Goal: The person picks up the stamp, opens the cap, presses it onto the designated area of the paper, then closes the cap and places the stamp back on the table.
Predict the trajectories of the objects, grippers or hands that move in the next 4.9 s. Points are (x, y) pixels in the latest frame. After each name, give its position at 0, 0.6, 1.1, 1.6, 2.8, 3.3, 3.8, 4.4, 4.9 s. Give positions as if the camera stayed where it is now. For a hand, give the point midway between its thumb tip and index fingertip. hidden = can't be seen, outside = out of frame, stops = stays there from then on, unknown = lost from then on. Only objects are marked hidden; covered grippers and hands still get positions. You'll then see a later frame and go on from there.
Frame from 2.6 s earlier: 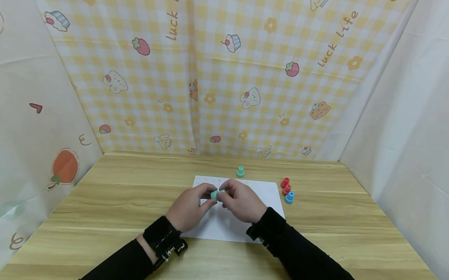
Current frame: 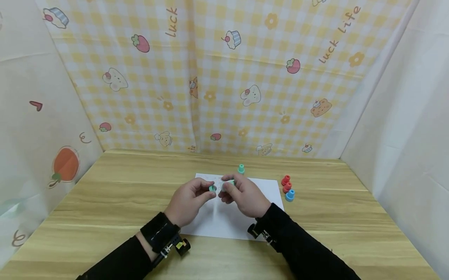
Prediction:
mint green stamp: (228, 184) (243, 179) (247, 183) (247, 191) (247, 192) (247, 192) (246, 192) (253, 179) (240, 182)
right hand: (219, 185) (235, 181) (242, 185) (244, 192) (244, 193) (244, 193) (245, 193) (249, 181) (238, 185)

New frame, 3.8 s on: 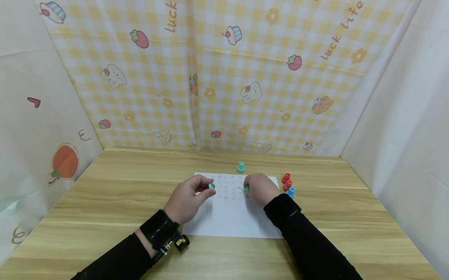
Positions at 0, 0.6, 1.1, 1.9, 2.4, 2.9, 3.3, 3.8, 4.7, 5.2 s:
mint green stamp: (246, 190) (253, 177) (240, 180) (226, 192) (226, 193) (225, 193) (225, 195) (224, 196) (242, 189) (286, 192)
mint green stamp cap: (212, 186) (212, 187) (213, 188) (219, 192) (220, 193) (220, 193) (220, 195) (220, 196) (239, 191) (283, 194)
left hand: (212, 189) (213, 190) (215, 191) (220, 195) (221, 196) (221, 197) (221, 198) (221, 200) (217, 193) (208, 194)
right hand: (245, 191) (249, 179) (239, 183) (226, 194) (224, 196) (224, 197) (223, 199) (222, 201) (239, 191) (283, 193)

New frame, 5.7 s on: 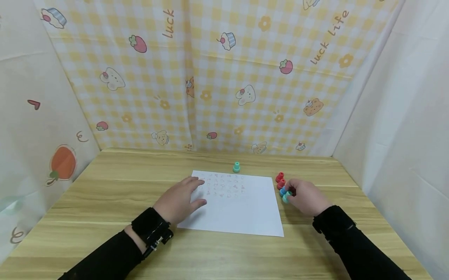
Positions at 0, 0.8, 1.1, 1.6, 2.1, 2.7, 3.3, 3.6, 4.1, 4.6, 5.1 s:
mint green stamp cap: (236, 170) (236, 170) (236, 170) (236, 170) (236, 170) (236, 170) (236, 170) (233, 172) (233, 171) (233, 169) (227, 173)
right hand: (284, 198) (283, 200) (283, 201) (283, 201) (284, 183) (243, 165) (232, 165) (231, 165) (231, 165) (230, 164) (225, 170)

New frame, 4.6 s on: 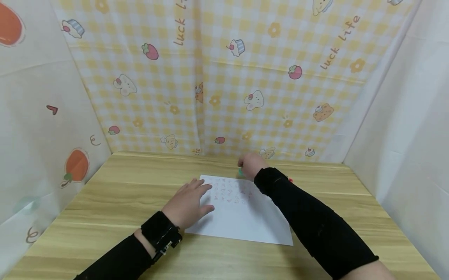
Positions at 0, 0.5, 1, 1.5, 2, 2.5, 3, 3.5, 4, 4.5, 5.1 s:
mint green stamp: (241, 171) (237, 175) (233, 183) (230, 194) (228, 193) (231, 193) (232, 194) (230, 193) (229, 194) (231, 189) (245, 181)
mint green stamp cap: (241, 174) (235, 177) (230, 184) (226, 195) (224, 195) (225, 195) (225, 195) (222, 195) (221, 196) (221, 192) (218, 189)
right hand: (238, 169) (233, 175) (229, 183) (228, 192) (227, 194) (222, 195) (219, 195) (217, 195) (217, 195) (222, 189) (239, 182)

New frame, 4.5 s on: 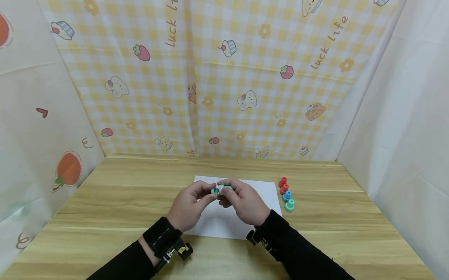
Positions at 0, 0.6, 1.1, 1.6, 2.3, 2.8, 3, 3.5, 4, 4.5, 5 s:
mint green stamp: (224, 188) (239, 180) (245, 184) (247, 192) (246, 198) stops
right hand: (216, 189) (233, 182) (241, 185) (243, 193) (242, 199) stops

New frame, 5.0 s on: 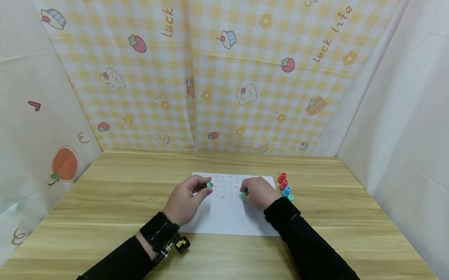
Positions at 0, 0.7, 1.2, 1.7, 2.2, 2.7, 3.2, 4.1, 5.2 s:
mint green stamp: (243, 195) (243, 195) (244, 195) (244, 189) (247, 175) (231, 185) (224, 191) (223, 192) (222, 196)
mint green stamp cap: (209, 184) (209, 185) (209, 185) (209, 185) (209, 185) (212, 187) (216, 191) (217, 192) (217, 196)
left hand: (209, 187) (209, 186) (209, 187) (209, 187) (209, 186) (212, 191) (217, 193) (217, 195) (218, 199)

